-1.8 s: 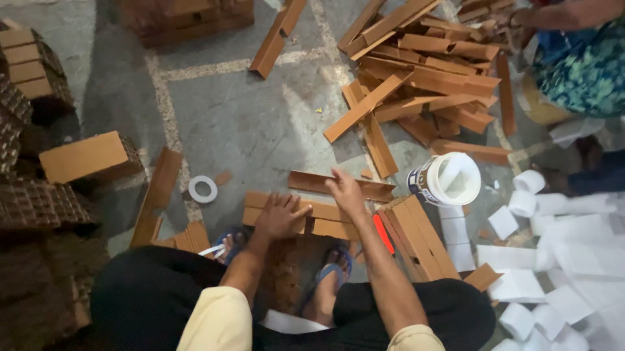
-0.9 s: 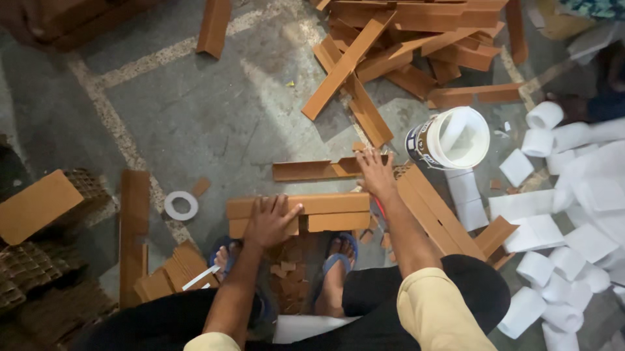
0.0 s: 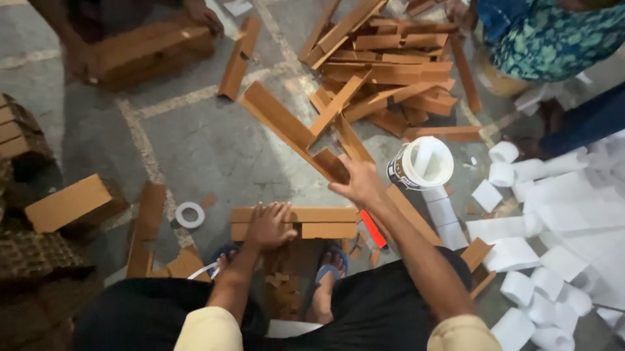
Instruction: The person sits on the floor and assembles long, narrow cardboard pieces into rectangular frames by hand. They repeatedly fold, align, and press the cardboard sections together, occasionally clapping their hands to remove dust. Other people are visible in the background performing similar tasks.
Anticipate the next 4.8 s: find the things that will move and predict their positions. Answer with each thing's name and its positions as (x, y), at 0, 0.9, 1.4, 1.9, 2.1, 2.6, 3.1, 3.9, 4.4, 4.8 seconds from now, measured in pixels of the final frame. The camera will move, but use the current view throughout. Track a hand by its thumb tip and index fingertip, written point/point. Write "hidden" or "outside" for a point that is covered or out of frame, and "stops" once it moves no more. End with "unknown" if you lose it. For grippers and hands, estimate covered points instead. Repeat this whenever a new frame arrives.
notched cardboard angle strip: (298, 135) (308, 154) (304, 144) (290, 141) (289, 133) (323, 169) (338, 197) (310, 213) (308, 216) (305, 207)
left hand: (298, 233)/(290, 200) (321, 213)/(315, 197) (317, 202)/(308, 192) (311, 192)/(304, 186) (309, 189)/(301, 182) (322, 222)/(318, 200) (325, 246)/(326, 204) (324, 205)/(318, 192) (314, 198)/(315, 190) (299, 171)/(298, 170)
right hand: (330, 187)/(338, 158) (310, 234)/(311, 195) (309, 225)/(307, 208) (305, 227)/(303, 209) (303, 227)/(302, 218) (337, 210)/(334, 174) (332, 212)/(336, 188) (310, 224)/(311, 213) (310, 224)/(311, 217) (308, 215)/(306, 198)

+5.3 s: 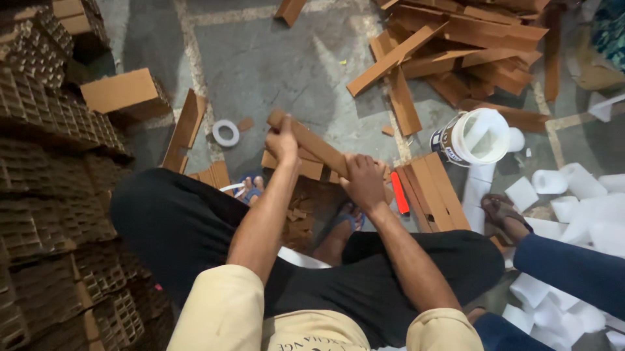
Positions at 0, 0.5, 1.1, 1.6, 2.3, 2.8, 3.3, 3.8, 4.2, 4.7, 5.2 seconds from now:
notched cardboard angle strip: (322, 151) (326, 173) (324, 177) (323, 174) hidden hidden hidden hidden hidden hidden hidden
left hand: (288, 116)/(286, 124) (297, 148)/(273, 129) (306, 183)/(322, 148) (308, 185)/(323, 152) (313, 188)/(321, 148) (269, 144)/(263, 145) (275, 148)/(262, 142) (308, 163)/(302, 133) (307, 181)/(318, 143) (309, 182)/(319, 144) (314, 187)/(314, 146)
right hand: (340, 179)/(346, 155) (334, 192)/(333, 170) (335, 194)/(343, 156) (332, 192)/(339, 153) (364, 128)/(367, 109) (375, 162)/(387, 164) (373, 161)/(387, 162) (341, 171)/(367, 147) (333, 189)/(340, 145) (334, 187)/(341, 146) (346, 196)/(358, 156)

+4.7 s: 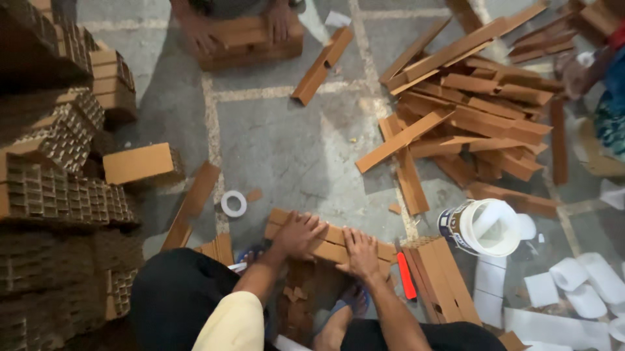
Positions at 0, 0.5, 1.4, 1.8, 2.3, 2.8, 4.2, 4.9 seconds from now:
left hand: (313, 261)/(325, 222) (317, 267)/(319, 225) (326, 260)/(322, 225) (336, 253)/(324, 228) (265, 211)/(246, 202) (278, 260)/(288, 216) (326, 273)/(330, 231) (326, 273)/(329, 230)
right hand: (337, 267)/(346, 226) (350, 277)/(364, 237) (335, 273)/(345, 229) (337, 275)/(346, 233) (336, 275)/(347, 232) (335, 275)/(345, 233) (333, 276)/(347, 234) (354, 282)/(369, 242)

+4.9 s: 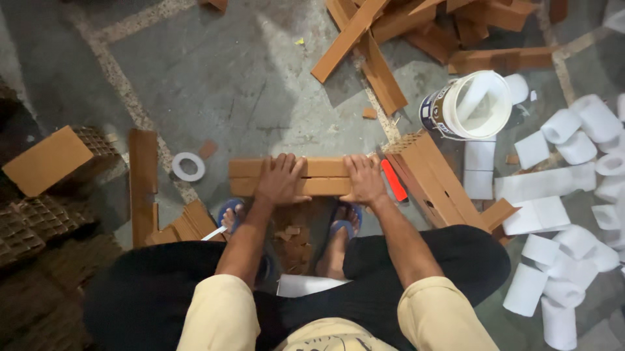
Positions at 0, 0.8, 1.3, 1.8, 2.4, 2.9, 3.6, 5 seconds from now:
stacked bundle of cardboard strips: (303, 176) (303, 176) (308, 173) (303, 160) (306, 168) (301, 167) (303, 165) (307, 176)
left hand: (308, 200)/(300, 156) (307, 198)/(299, 158) (263, 157)/(251, 150) (219, 146)/(226, 154) (300, 158)/(288, 141) (301, 161)/(289, 150) (233, 156)/(229, 160) (250, 158)/(238, 154)
right hand: (340, 199)/(347, 155) (327, 169)/(340, 144) (374, 152)/(380, 154) (381, 151)/(377, 149) (321, 156)/(332, 139) (306, 156)/(313, 146) (371, 158)/(372, 159) (366, 161)/(376, 156)

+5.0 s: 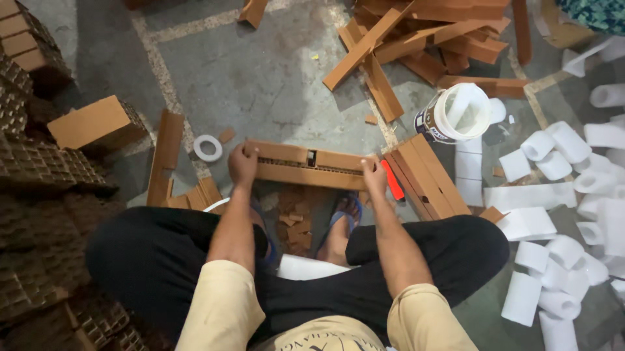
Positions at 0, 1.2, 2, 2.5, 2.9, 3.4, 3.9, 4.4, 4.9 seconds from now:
left hand: (259, 147)/(248, 143) (302, 176)/(301, 150) (378, 165)/(385, 137) (342, 121)/(341, 93) (403, 190)/(410, 149) (339, 115)/(340, 79) (390, 172)/(403, 129) (332, 125)/(333, 100) (355, 132)/(360, 92)
right hand: (363, 156)/(371, 155) (307, 174)/(318, 149) (411, 130)/(397, 105) (363, 153)/(346, 126) (450, 134)/(436, 107) (357, 166)/(347, 130) (440, 141)/(419, 103) (366, 156)/(352, 124) (371, 162)/(347, 133)

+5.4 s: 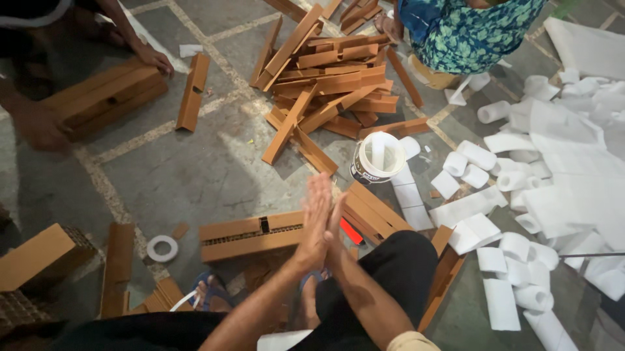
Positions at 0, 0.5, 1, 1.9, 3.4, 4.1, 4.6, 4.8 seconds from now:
left hand: (327, 224)/(326, 191) (332, 225)/(321, 198) (314, 211)/(313, 185) (319, 212)/(323, 196) (356, 248)/(346, 205) (331, 238)/(323, 195) (336, 227)/(333, 185) (304, 205)/(305, 164)
right hand: (345, 198)/(320, 178) (345, 179)/(326, 161) (330, 201)/(317, 180) (348, 210)/(327, 169) (378, 186)/(360, 156) (349, 196)/(333, 169) (358, 189)/(339, 158) (322, 211)/(310, 186)

